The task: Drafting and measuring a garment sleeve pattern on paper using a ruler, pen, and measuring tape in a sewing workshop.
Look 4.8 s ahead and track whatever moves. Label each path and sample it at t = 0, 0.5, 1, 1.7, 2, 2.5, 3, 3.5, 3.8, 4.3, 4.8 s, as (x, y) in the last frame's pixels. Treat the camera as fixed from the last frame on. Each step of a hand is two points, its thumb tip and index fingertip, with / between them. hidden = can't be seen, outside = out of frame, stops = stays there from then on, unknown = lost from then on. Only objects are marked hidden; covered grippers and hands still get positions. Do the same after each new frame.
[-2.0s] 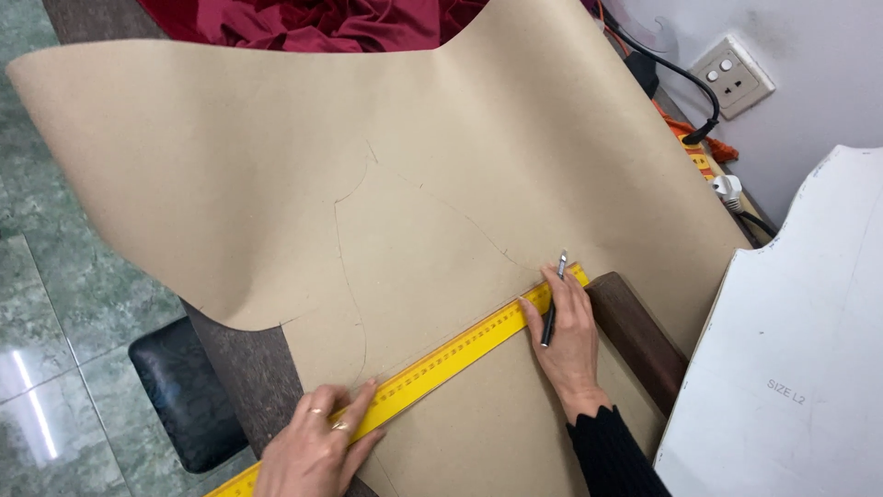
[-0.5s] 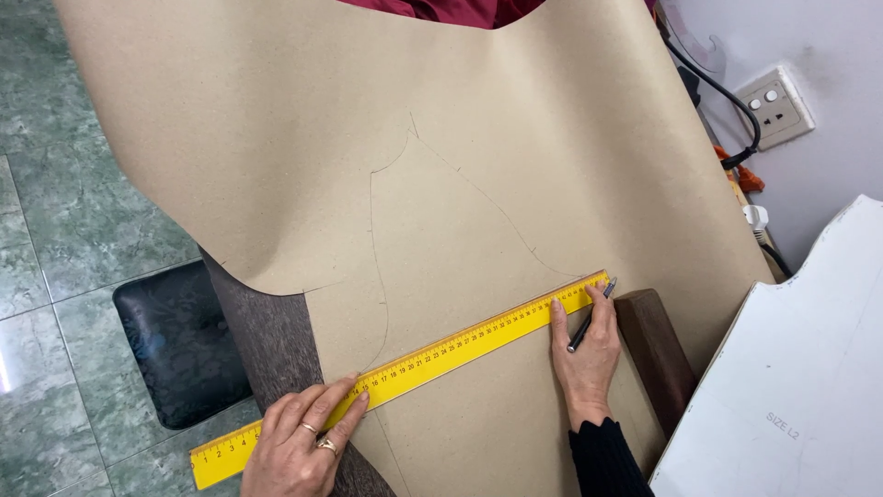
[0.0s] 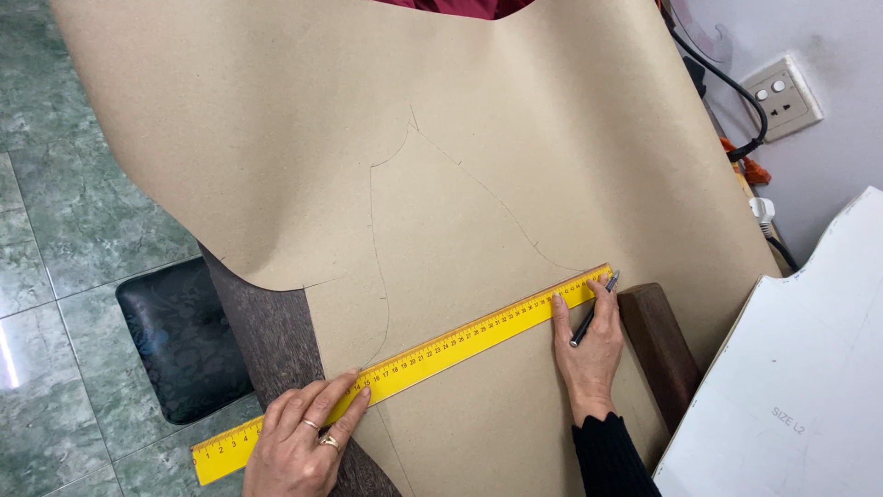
yellow ruler: (410, 369) (411, 368) (421, 365) (427, 359) (427, 359) (415, 367) (406, 371) (406, 369) (413, 365) stops
black pen: (593, 311) (593, 310) (594, 311) (592, 311) (594, 310) (594, 310) (593, 311) (592, 309) (598, 309) (539, 287) (514, 287)
left hand: (348, 420)/(365, 391) (346, 421)/(366, 391) (344, 419)/(366, 392) (343, 416)/(365, 388) (346, 416)/(366, 387) (363, 424)/(374, 388) (451, 412)/(446, 392) (499, 383)/(505, 347) (494, 377)/(510, 338) (496, 375)/(503, 346) (491, 371)/(489, 345)
right hand: (556, 302)/(585, 283) (555, 301)/(585, 283) (559, 300)/(586, 284) (557, 300)/(585, 284) (557, 299)/(585, 284) (557, 300)/(585, 284) (554, 300)/(582, 284) (555, 300)/(584, 284) (573, 300)/(594, 281) (511, 289)/(501, 298) (485, 296)/(482, 308)

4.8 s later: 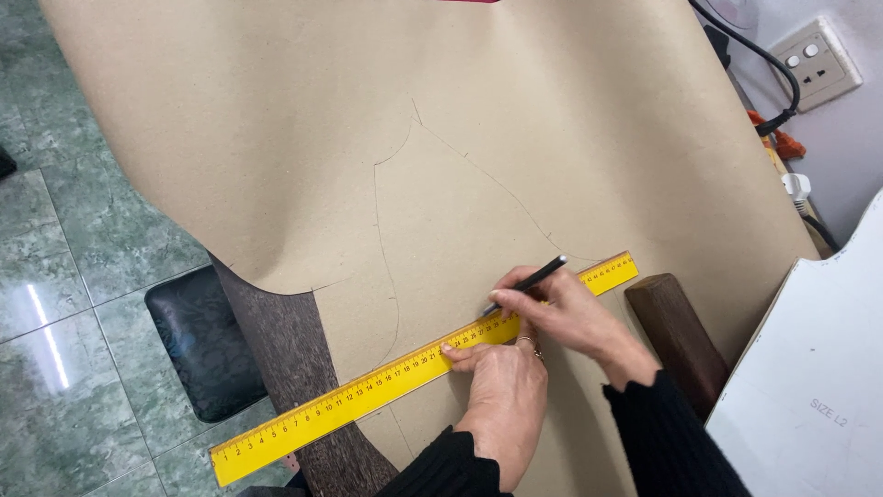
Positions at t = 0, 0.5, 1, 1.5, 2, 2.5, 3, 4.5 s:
yellow ruler: (429, 363) (426, 367) (425, 366) (430, 366) (436, 378) (280, 208) (352, 299) (429, 326)
black pen: (526, 284) (642, 232) (661, 223) (544, 276) (607, 334) (503, 374) (657, 320) (586, 303)
left hand: (506, 371)/(504, 344) (496, 383)/(515, 352) (496, 377)/(513, 349) (511, 373)/(513, 343) (407, 414)/(400, 371) (336, 303)/(182, 233) (299, 343)/(307, 306) (366, 342)/(350, 340)
right hand: (495, 295)/(493, 308) (610, 241)/(609, 260) (632, 226)/(631, 244) (516, 292)/(510, 296) (573, 337)/(571, 303) (452, 363)/(469, 350) (644, 303)/(629, 285) (571, 293)/(572, 274)

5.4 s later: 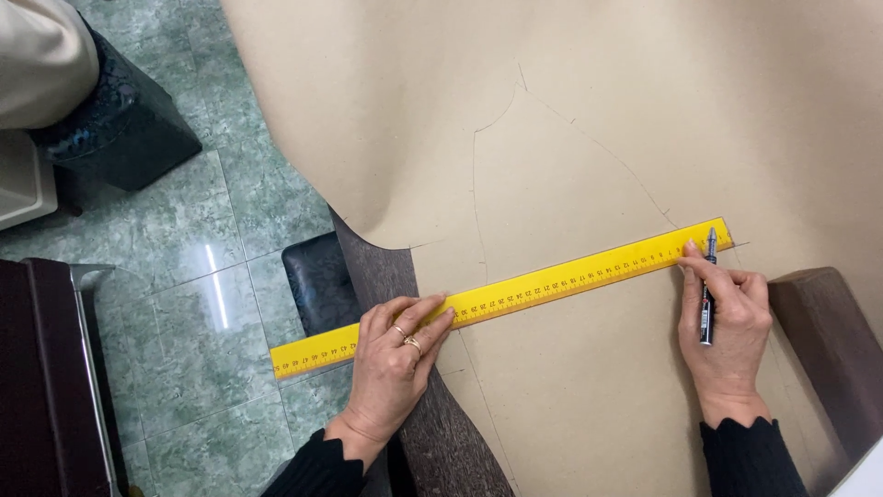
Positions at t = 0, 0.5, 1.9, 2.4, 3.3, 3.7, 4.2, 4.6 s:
yellow ruler: (504, 297) (505, 298) (493, 301) (473, 306) stops
black pen: (709, 286) (712, 288) (711, 293) (697, 313) (681, 319) stops
left hand: (447, 331)/(452, 308) (444, 329)/(453, 311) (530, 290)/(571, 284) (547, 286)/(577, 279) stops
right hand: (685, 272)/(684, 254) (687, 272)/(685, 255) (688, 282)/(696, 253) (667, 300)/(649, 283) (638, 303)/(633, 300) (642, 304)/(635, 301) stops

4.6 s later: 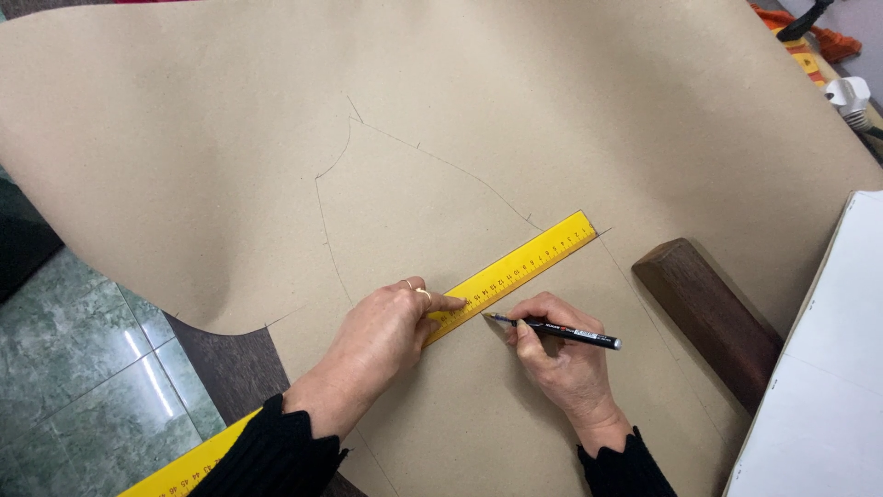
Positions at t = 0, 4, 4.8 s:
yellow ruler: (360, 367) hidden (539, 458)
black pen: (553, 330) hidden outside
white paper garment pattern: (829, 373) outside hidden

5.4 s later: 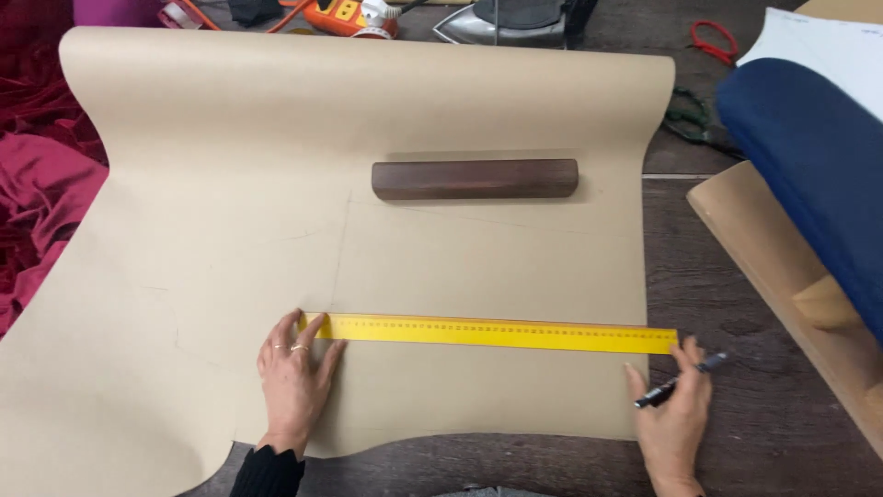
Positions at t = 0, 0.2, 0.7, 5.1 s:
yellow ruler: (487, 333) (472, 330) (439, 323) (430, 325)
black pen: (680, 380) (675, 380) (662, 381) (660, 385)
left hand: (341, 346)/(320, 316) (322, 338)/(314, 316) (310, 323)/(301, 307) (328, 322)/(299, 295)
right hand: (631, 373)/(675, 349) (633, 368)/(665, 349) (629, 369)/(642, 357) (635, 370)/(639, 364)

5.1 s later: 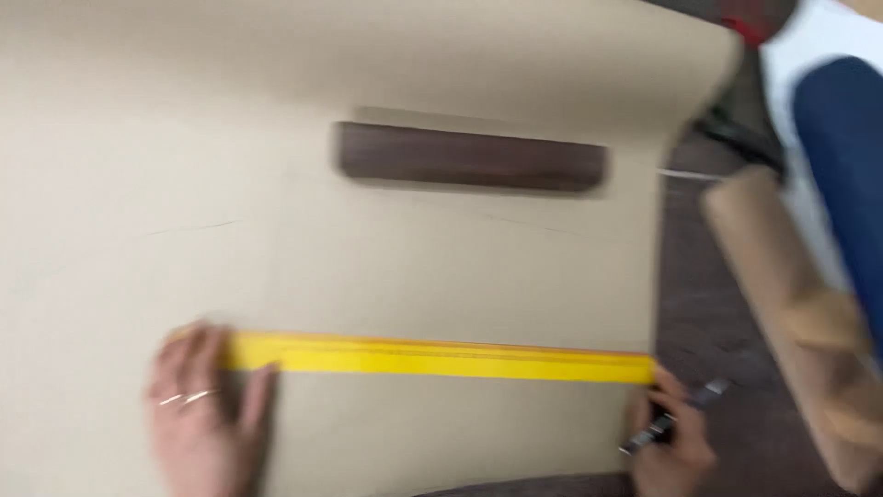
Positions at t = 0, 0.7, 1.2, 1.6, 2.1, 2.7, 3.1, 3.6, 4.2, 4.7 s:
yellow ruler: (414, 359) (404, 358) (422, 363) (459, 356) (446, 361) (459, 359) (465, 362) (436, 360) (409, 357) (404, 356)
black pen: (672, 417) (675, 417) (676, 422) (511, 388) (217, 328) (202, 323) (274, 323) (489, 337) (666, 344) (711, 351)
left hand: (267, 366)/(217, 332) (252, 364)/(210, 328) (262, 361)/(224, 340) (352, 353)/(233, 334) (349, 352)/(248, 322) (351, 352)/(247, 319) (364, 353)/(264, 325) (364, 361)/(236, 336) (355, 360)/(222, 335) (351, 360)/(217, 335)
right hand: (642, 396)/(648, 392) (643, 396)/(650, 394) (648, 400)/(652, 396) (646, 365)/(643, 340) (190, 339)/(182, 336) (177, 338)/(166, 335) (248, 335)/(242, 336) (461, 343)/(455, 343) (641, 340)/(637, 345) (685, 343)/(676, 354)

